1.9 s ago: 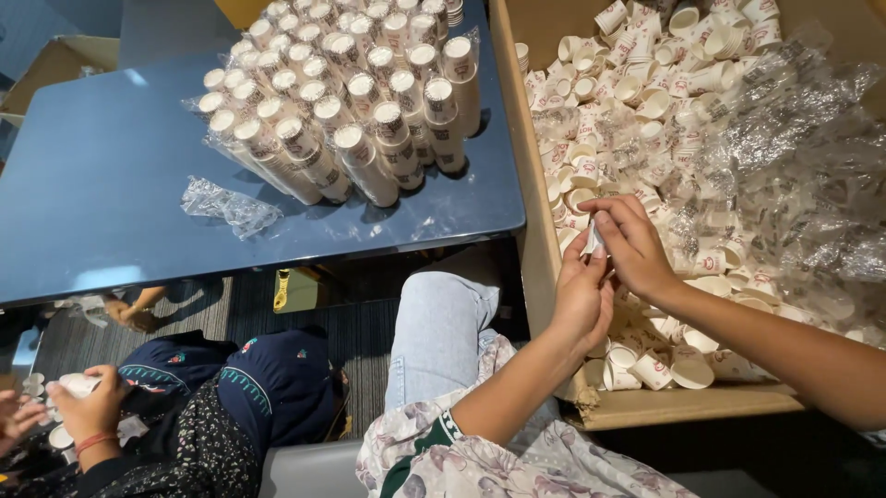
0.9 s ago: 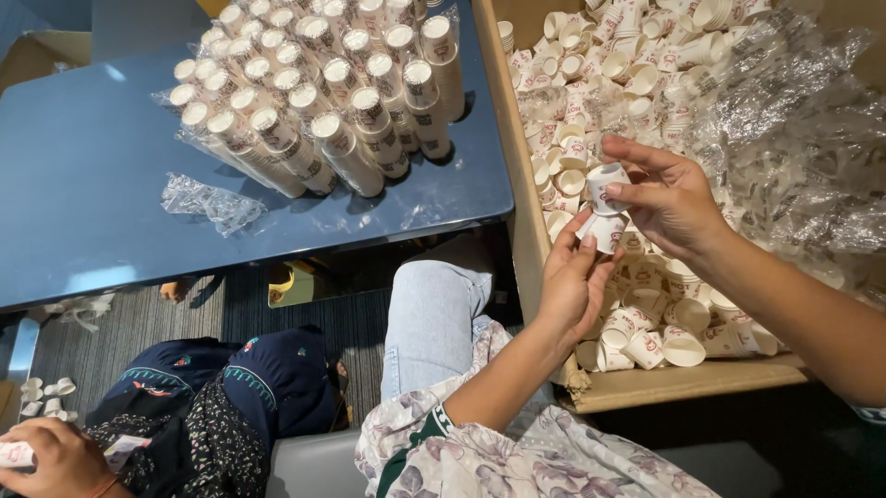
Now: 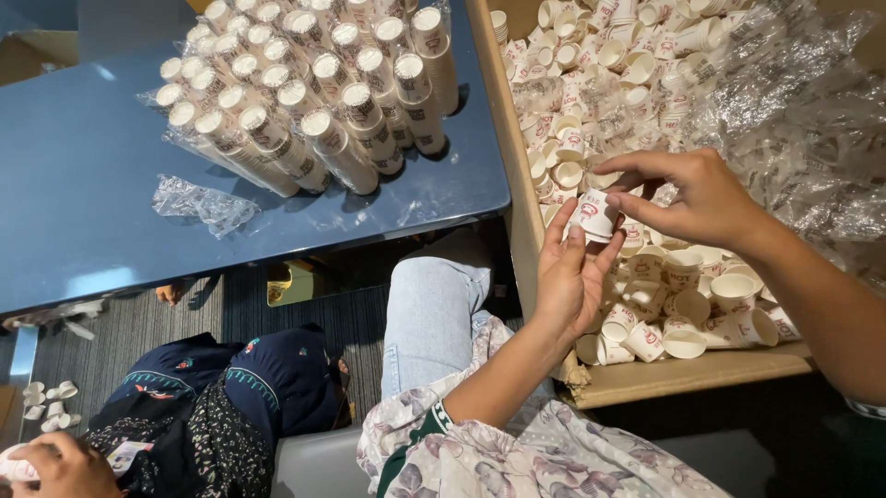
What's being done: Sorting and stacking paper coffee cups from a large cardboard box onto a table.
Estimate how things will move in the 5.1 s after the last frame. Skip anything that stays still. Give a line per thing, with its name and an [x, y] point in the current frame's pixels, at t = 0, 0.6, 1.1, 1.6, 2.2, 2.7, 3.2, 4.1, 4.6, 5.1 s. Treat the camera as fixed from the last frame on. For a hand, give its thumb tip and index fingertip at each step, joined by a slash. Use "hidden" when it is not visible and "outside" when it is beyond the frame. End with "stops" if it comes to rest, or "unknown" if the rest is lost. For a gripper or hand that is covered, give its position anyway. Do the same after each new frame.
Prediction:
tall stack of paper cups: [594, 219] [594, 223] [595, 223] [597, 224] [593, 213] [599, 229] [605, 236] [609, 226] [595, 236] [592, 222]
white paper cup: hidden hidden hidden [626, 170] [597, 201] [604, 221] [609, 227] hidden hidden hidden
white paper cup: hidden hidden hidden hidden hidden hidden hidden [643, 238] [629, 175] [599, 202]
left hand: [573, 223]/[579, 201] [568, 227]/[577, 204] [568, 227]/[577, 205] [577, 226]/[577, 212] [565, 221]/[556, 212] [596, 226]/[589, 203] [596, 229]/[595, 209] [591, 226]/[589, 207] [587, 228]/[584, 209] [583, 220]/[581, 189]
right hand: [613, 202]/[598, 170] [588, 245]/[581, 222] [591, 235]/[591, 219] [627, 165]/[643, 160] [642, 172]/[621, 168] [619, 191]/[613, 173] [595, 132]/[596, 104] [638, 237]/[610, 205] [618, 195]/[636, 144] [614, 193]/[612, 171]

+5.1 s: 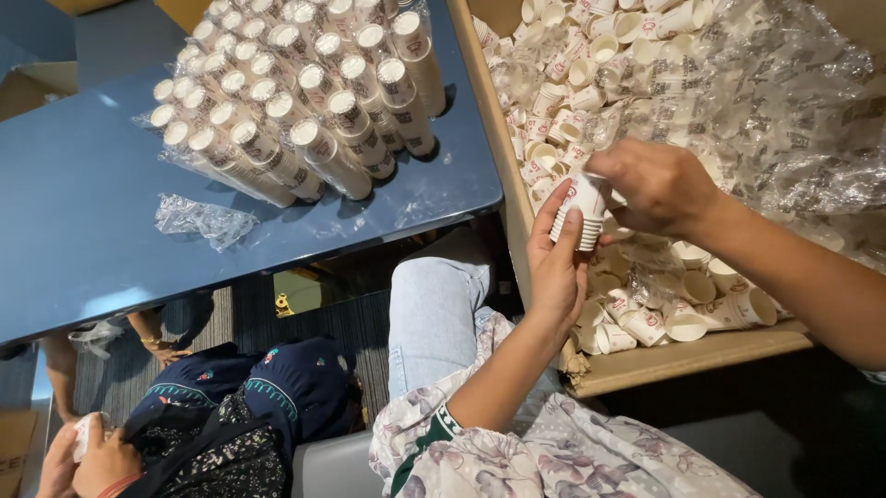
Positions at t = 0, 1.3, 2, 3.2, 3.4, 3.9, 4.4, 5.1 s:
tall stack of paper cups: [581, 213] [591, 213] [601, 221] [578, 221] [583, 225] [602, 232] [573, 217] [596, 226]
white paper cup: hidden hidden [622, 166] [572, 189] hidden hidden hidden hidden
white paper cup: hidden hidden hidden hidden [584, 164] [619, 148] [565, 179] [601, 190]
left hand: [571, 211]/[568, 181] [580, 213]/[598, 199] [592, 219]/[606, 206] [558, 208]/[585, 202] [570, 212]/[588, 201] [600, 224]/[614, 208] [573, 220]/[553, 183] [599, 220]/[584, 194]
right hand: [602, 182]/[597, 160] [605, 217]/[596, 193] [615, 163]/[618, 152] [587, 208]/[576, 199] [589, 193]/[583, 162] [628, 148]/[589, 159] [596, 184]/[585, 171] [630, 160]/[631, 160]

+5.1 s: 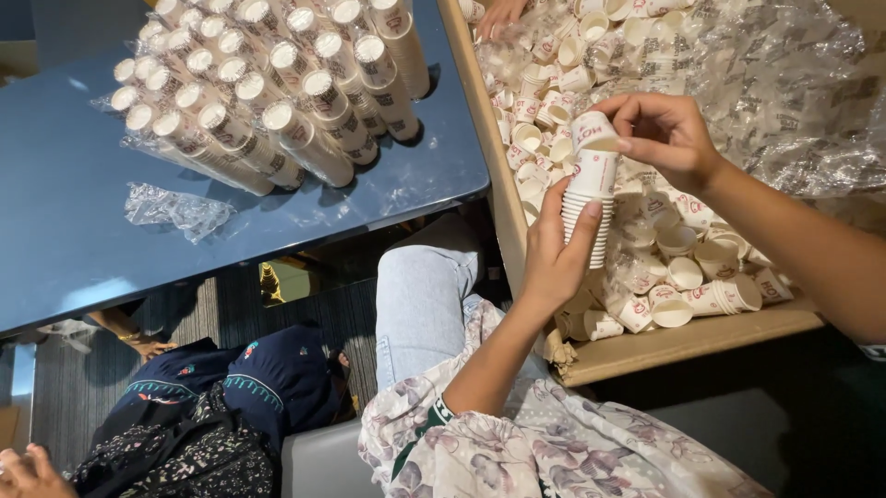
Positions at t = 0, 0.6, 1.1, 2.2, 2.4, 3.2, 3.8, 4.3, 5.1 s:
tall stack of paper cups: [588, 210] [571, 199] [570, 205] [580, 197] [584, 199] [577, 188] [596, 195] [595, 184] [601, 188]
white paper cup: [594, 133] [569, 159] [572, 164] hidden hidden hidden hidden hidden hidden
white paper cup: hidden hidden hidden hidden hidden hidden [602, 94] [601, 120] [612, 125]
left hand: [591, 204]/[577, 178] [563, 201]/[552, 161] [569, 203]/[555, 164] [572, 200]/[560, 158] [576, 202]/[565, 161] [566, 196]/[550, 148] [587, 204]/[575, 151] [590, 202]/[563, 148] [593, 207]/[574, 151]
right hand: [622, 143]/[623, 143] [562, 211]/[560, 200] [551, 224]/[542, 212] [562, 255]/[549, 234] [566, 198]/[560, 178] [588, 179]/[572, 151] [604, 103]/[595, 71] [633, 105]/[607, 102] [604, 190]/[606, 163]

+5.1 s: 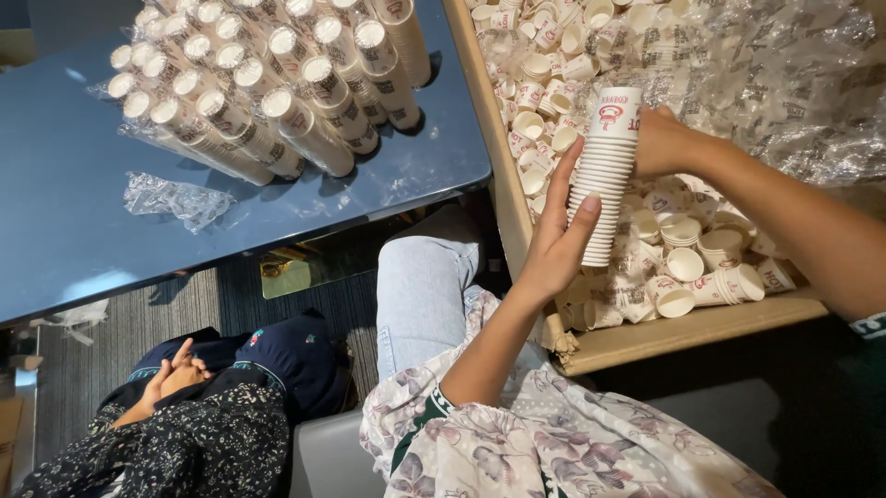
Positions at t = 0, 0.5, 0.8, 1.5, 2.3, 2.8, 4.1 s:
tall stack of paper cups: [605, 177] [603, 179] [606, 181] [501, 148] [417, 113] [410, 121] [410, 121]
white paper cup: hidden [639, 66] [649, 67] [487, 115] hidden hidden hidden
crumpled clear plastic wrapper: hidden hidden hidden hidden [657, 96] [620, 43] hidden
left hand: [597, 197]/[577, 139] [596, 199]/[577, 141] [596, 199]/[578, 144] [544, 181]/[466, 144] [446, 134]/[379, 126] [463, 165]/[398, 170] [605, 215]/[593, 177]
right hand: [607, 180]/[610, 153] [644, 77]/[651, 59] [678, 54]/[657, 70] [660, 63]/[667, 46] [699, 117]/[664, 109] [676, 55]/[672, 37] [703, 171]/[658, 170]

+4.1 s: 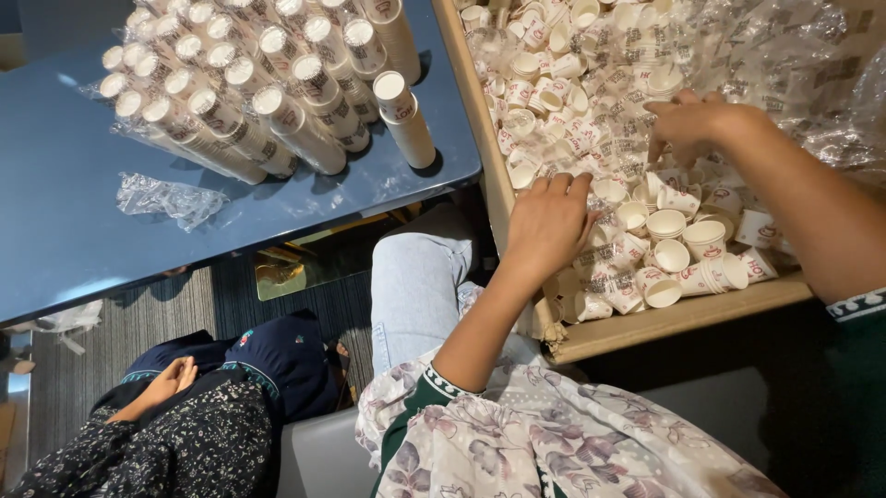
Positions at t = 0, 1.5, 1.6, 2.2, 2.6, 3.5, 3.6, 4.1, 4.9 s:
tall stack of paper cups: [404, 120] [404, 120] [404, 120] [399, 125] [381, 148] [501, 275] [502, 268] [514, 277] [456, 273]
clear printed plastic sleeve: [644, 145] [419, 75] [368, 85] [387, 105] [366, 152] [495, 272] [496, 268] [510, 275] [453, 274]
left hand: [598, 214]/[585, 177] [378, 131]/[399, 133] [371, 134]/[389, 130] [389, 150]/[384, 156] [405, 161]/[404, 168] [414, 169]/[411, 168] [410, 177]/[428, 180] [459, 201]/[482, 206] [394, 198]/[427, 209]
right hand: [695, 170]/[650, 169] [426, 89]/[418, 86] [407, 75]/[407, 86] [432, 126]/[432, 120] [410, 111]/[414, 118] [495, 165]/[487, 183] [506, 153]/[492, 171] [516, 163]/[508, 169] [505, 159]/[510, 156]

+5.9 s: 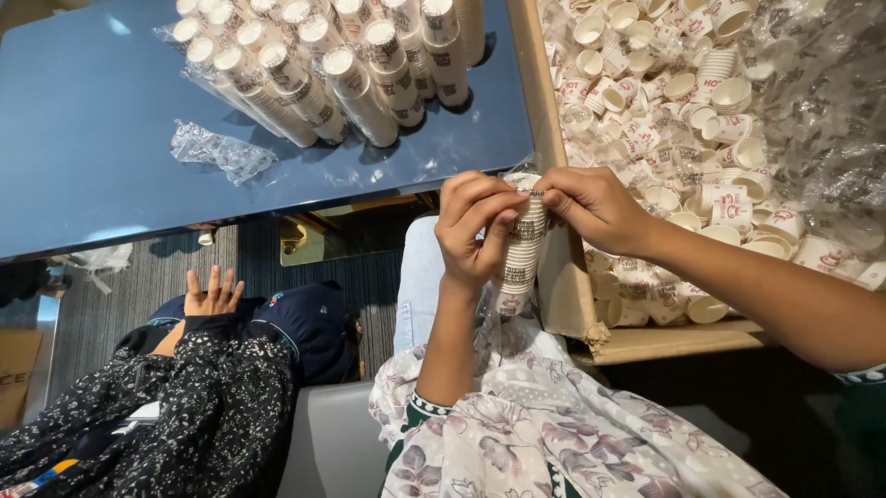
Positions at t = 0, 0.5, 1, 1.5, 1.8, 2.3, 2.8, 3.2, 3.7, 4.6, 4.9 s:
tall stack of paper cups: [522, 252] [538, 262] [509, 218] [412, 132] [396, 93] [403, 94] stops
clear printed plastic sleeve: [519, 259] [538, 267] [508, 223] [412, 132] [396, 93] [403, 94] stops
crumpled clear plastic wrapper: hidden hidden hidden hidden hidden hidden [618, 141] [688, 71] hidden hidden hidden
left hand: [520, 210]/[517, 194] [521, 207]/[519, 224] [534, 275]/[489, 185] [441, 146]/[401, 140] [427, 115]/[386, 122] [635, 206]/[619, 184] [635, 266]/[636, 261] [657, 262]/[657, 237] [587, 173]/[609, 166] [611, 180]/[620, 165] [610, 180]/[615, 165]
right hand: [543, 196]/[537, 202] [544, 214]/[543, 214] [566, 157]/[557, 187] [628, 73]/[604, 89] [600, 132]/[594, 128] [678, 140]/[673, 123] [610, 182]/[593, 163] [716, 99]/[733, 58] [611, 158]/[604, 158] [626, 203]/[617, 190] [753, 57]/[759, 46]

